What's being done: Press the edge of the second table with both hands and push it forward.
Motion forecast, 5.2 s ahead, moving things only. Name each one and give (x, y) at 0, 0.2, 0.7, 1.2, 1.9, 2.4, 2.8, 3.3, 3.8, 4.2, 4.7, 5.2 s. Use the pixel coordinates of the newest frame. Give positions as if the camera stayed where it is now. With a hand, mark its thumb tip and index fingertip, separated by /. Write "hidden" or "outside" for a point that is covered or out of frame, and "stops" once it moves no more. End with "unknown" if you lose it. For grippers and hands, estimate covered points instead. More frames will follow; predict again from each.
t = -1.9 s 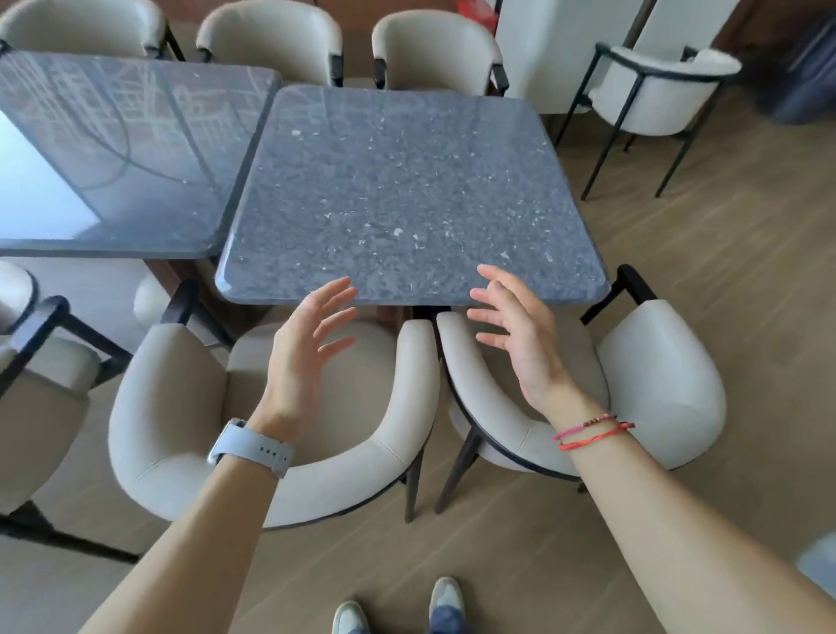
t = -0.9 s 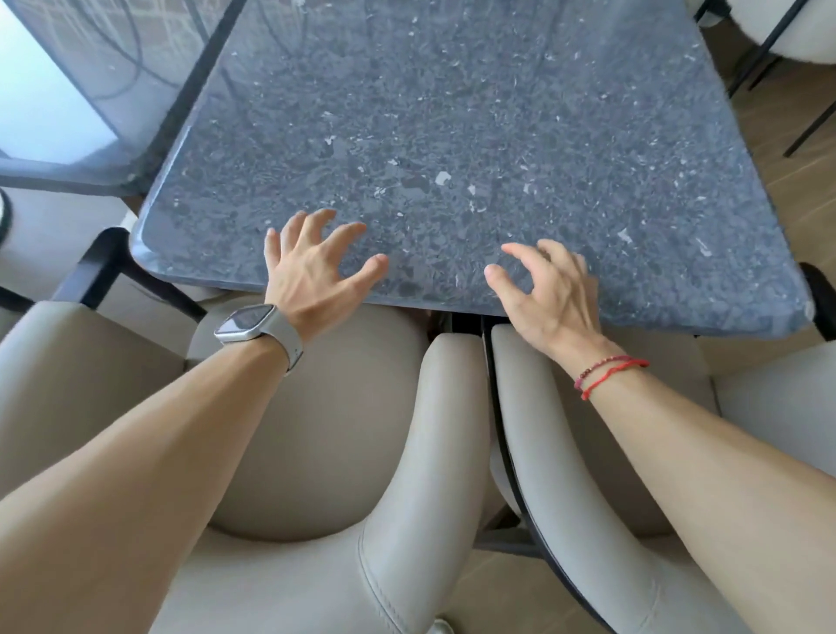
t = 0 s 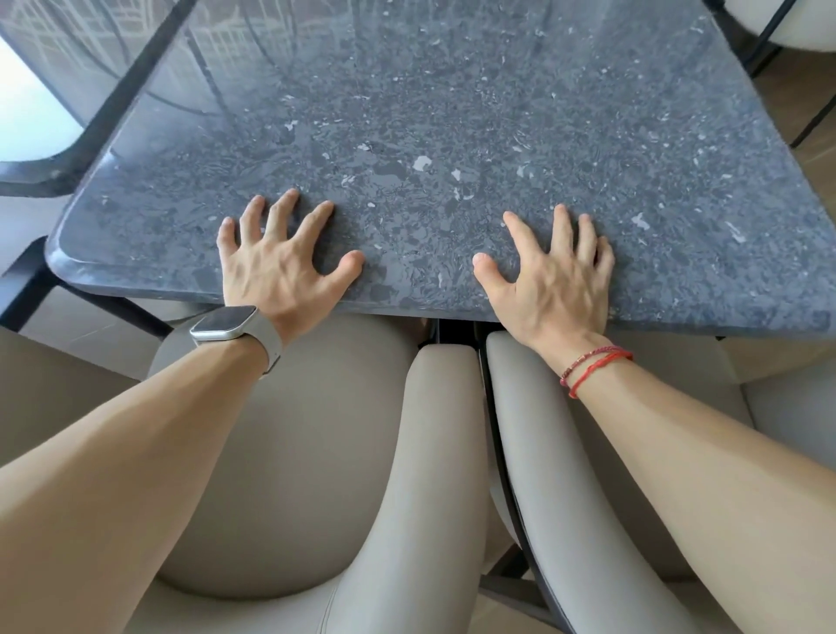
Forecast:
square gray speckled stone table: (451, 124) (456, 103) (438, 123) (438, 124) (432, 124) (450, 121) (441, 122) (435, 126) (436, 123) (431, 120) (429, 104) (428, 96)
left hand: (356, 251)/(327, 208) (356, 250)/(326, 211) (357, 249)/(332, 209) (358, 250)/(334, 211) (357, 250)/(331, 214) (355, 256)/(334, 208) (326, 243)/(297, 202) (323, 242)/(295, 202) (324, 242)/(296, 203) (325, 240)/(297, 200) (329, 209)/(304, 173) (333, 193)/(308, 158)
right hand: (483, 256)/(514, 218) (484, 256)/(514, 216) (487, 255)/(509, 219) (488, 253)/(509, 220) (488, 255)/(509, 220) (417, 259)/(449, 200) (406, 260)/(438, 216) (408, 257)/(439, 217) (409, 261)/(437, 220) (408, 257)/(437, 217) (408, 225)/(436, 191) (407, 207)/(437, 178)

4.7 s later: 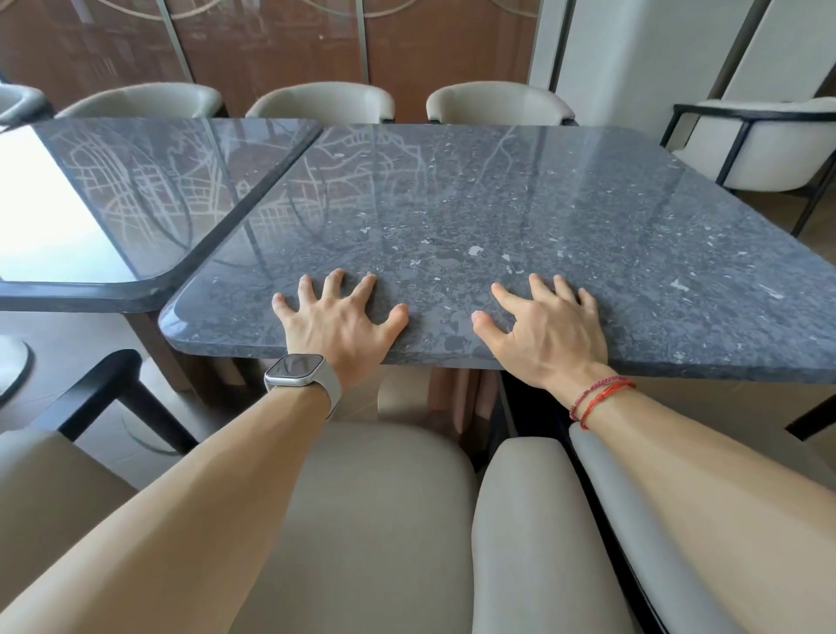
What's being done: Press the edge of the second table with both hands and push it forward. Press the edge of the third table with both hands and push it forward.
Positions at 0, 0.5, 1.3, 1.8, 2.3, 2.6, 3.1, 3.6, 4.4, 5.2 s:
square gray speckled stone table: (481, 220) (478, 214) (475, 211) (475, 208) (472, 202) (473, 202) (475, 200) (485, 182) (505, 155) (505, 155)
left hand: (402, 302)/(373, 278) (404, 289)/(375, 266) (404, 282)/(376, 260) (404, 275)/(379, 258) (406, 262)/(380, 246) (406, 260)/(383, 246) (406, 261)/(383, 244) (407, 257)/(379, 240) (401, 204)/(386, 219) unknown
right hand: (477, 312)/(494, 287) (474, 298)/(493, 276) (473, 289)/(491, 269) (473, 284)/(490, 264) (470, 270)/(488, 252) (470, 268)/(487, 251) (469, 267)/(486, 249) (472, 272)/(487, 257) (484, 211)/(500, 205) unknown

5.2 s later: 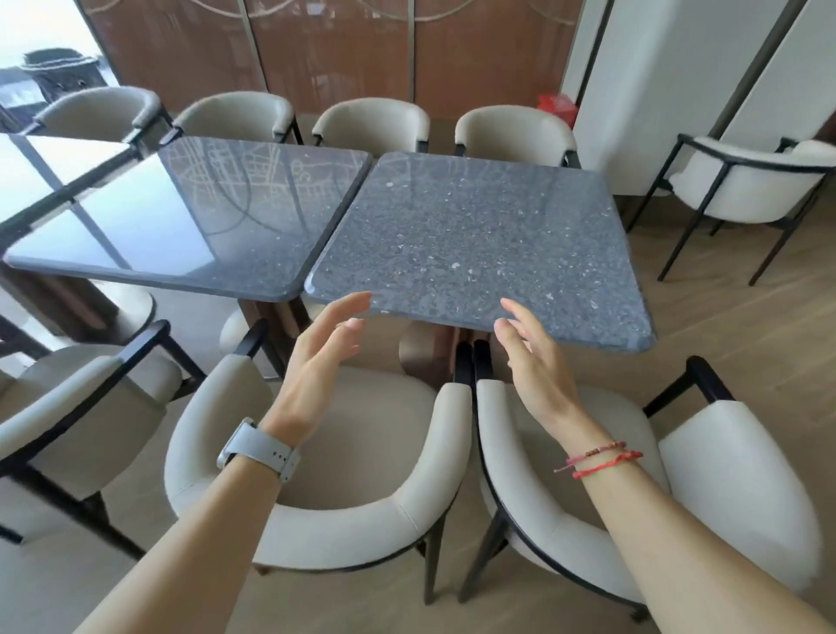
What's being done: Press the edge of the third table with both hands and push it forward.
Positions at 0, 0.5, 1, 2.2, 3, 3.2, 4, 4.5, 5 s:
left hand: (357, 319)/(376, 294) (236, 421)/(279, 365) outside unknown
right hand: (494, 322)/(494, 297) (415, 385)/(412, 337) (14, 492)/(43, 432) unknown

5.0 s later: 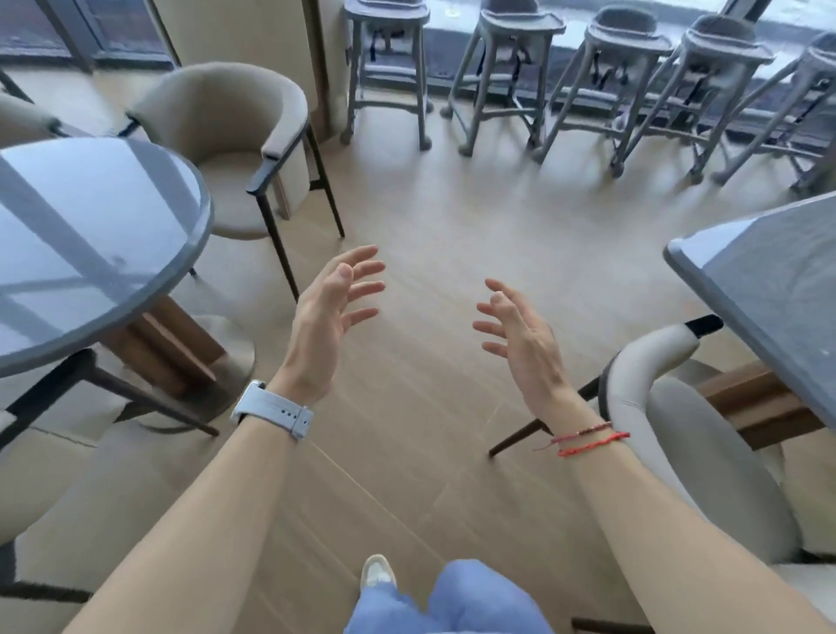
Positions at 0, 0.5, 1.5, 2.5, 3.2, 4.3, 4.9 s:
left hand: (350, 266)/(378, 252) (432, 92)/(446, 102) outside (764, 11)/(775, 35) (818, 64)/(816, 90) (835, 60)/(829, 84) (790, 155)/(786, 180)
right hand: (495, 295)/(483, 277) (522, 136)/(513, 134) (615, 24)/(620, 30) (779, 54)/(788, 72) (782, 90)/(789, 111) (785, 77)/(789, 93) (762, 175)/(762, 192)

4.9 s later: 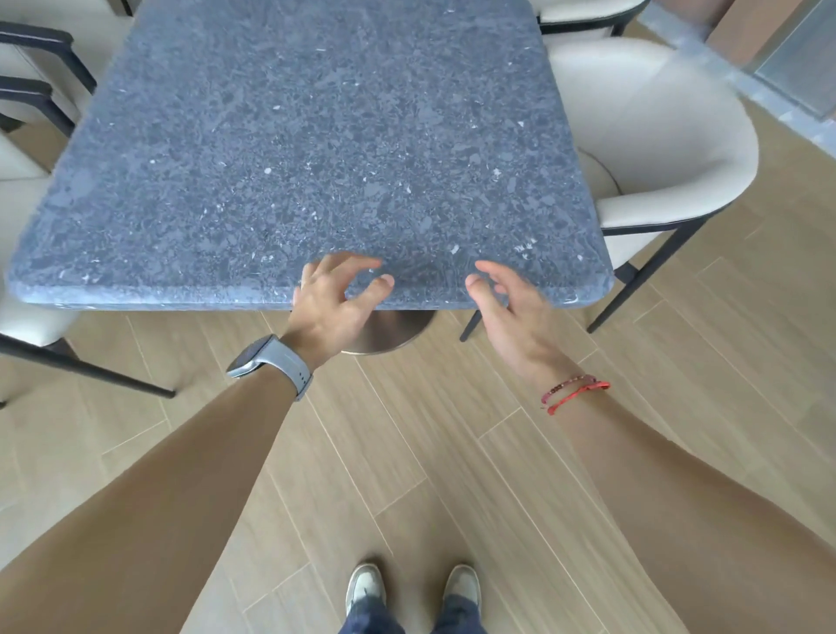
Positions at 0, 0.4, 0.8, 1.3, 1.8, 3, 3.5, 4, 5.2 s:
square gray speckled stone table: (320, 131) (320, 131) (342, 164) (339, 152) (335, 130) (349, 131) (361, 133) (366, 132) (361, 156)
left hand: (388, 277)/(389, 267) (389, 262)/(379, 249) (407, 268)/(387, 233) (405, 267)/(386, 232) (405, 264)/(388, 232) (423, 249)/(403, 218) (433, 241)/(411, 214) (443, 233)/(420, 207) (442, 237)/(418, 204)
right hand: (468, 276)/(471, 262) (434, 265)/(449, 243) (427, 266)/(451, 237) (436, 260)/(451, 235) (436, 260)/(448, 236) (450, 245)/(460, 221) (459, 233)/(467, 211) (467, 223)/(473, 202) (470, 227)/(479, 207)

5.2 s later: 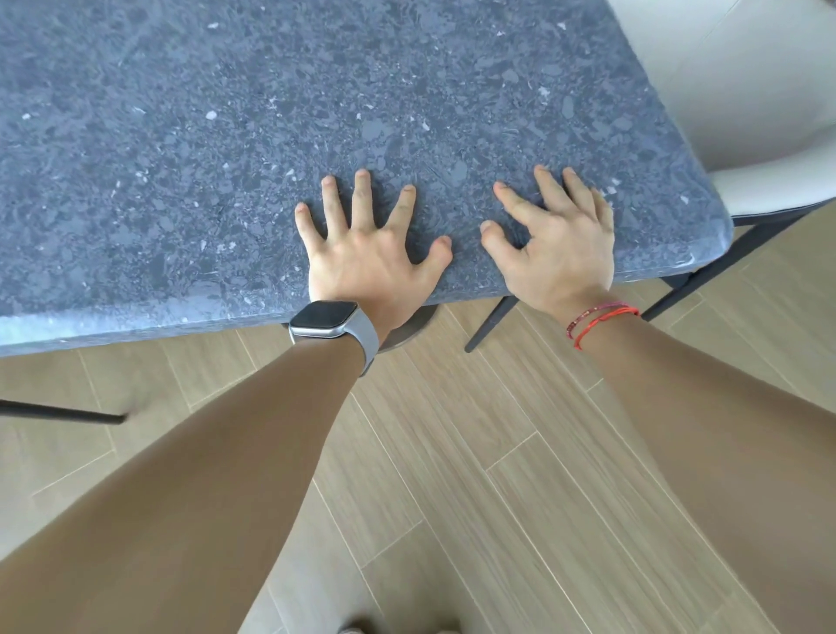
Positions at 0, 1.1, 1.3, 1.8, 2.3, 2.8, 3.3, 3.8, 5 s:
square gray speckled stone table: (320, 111) (171, 10) (171, 10) (161, 59) (203, 98) (200, 130) (179, 111) (174, 109) (151, 98)
left hand: (442, 238)/(404, 184) outside outside outside (25, 265)/outside (26, 262)/(13, 232) (25, 260)/(14, 226) outside outside
right hand: (487, 222)/(501, 189) (119, 217)/(179, 127) outside/(66, 182) (136, 269)/(173, 214) (138, 261)/(189, 202) (127, 260)/(189, 203) (121, 256)/(183, 200) (92, 230)/(162, 181) (59, 206)/(139, 163)

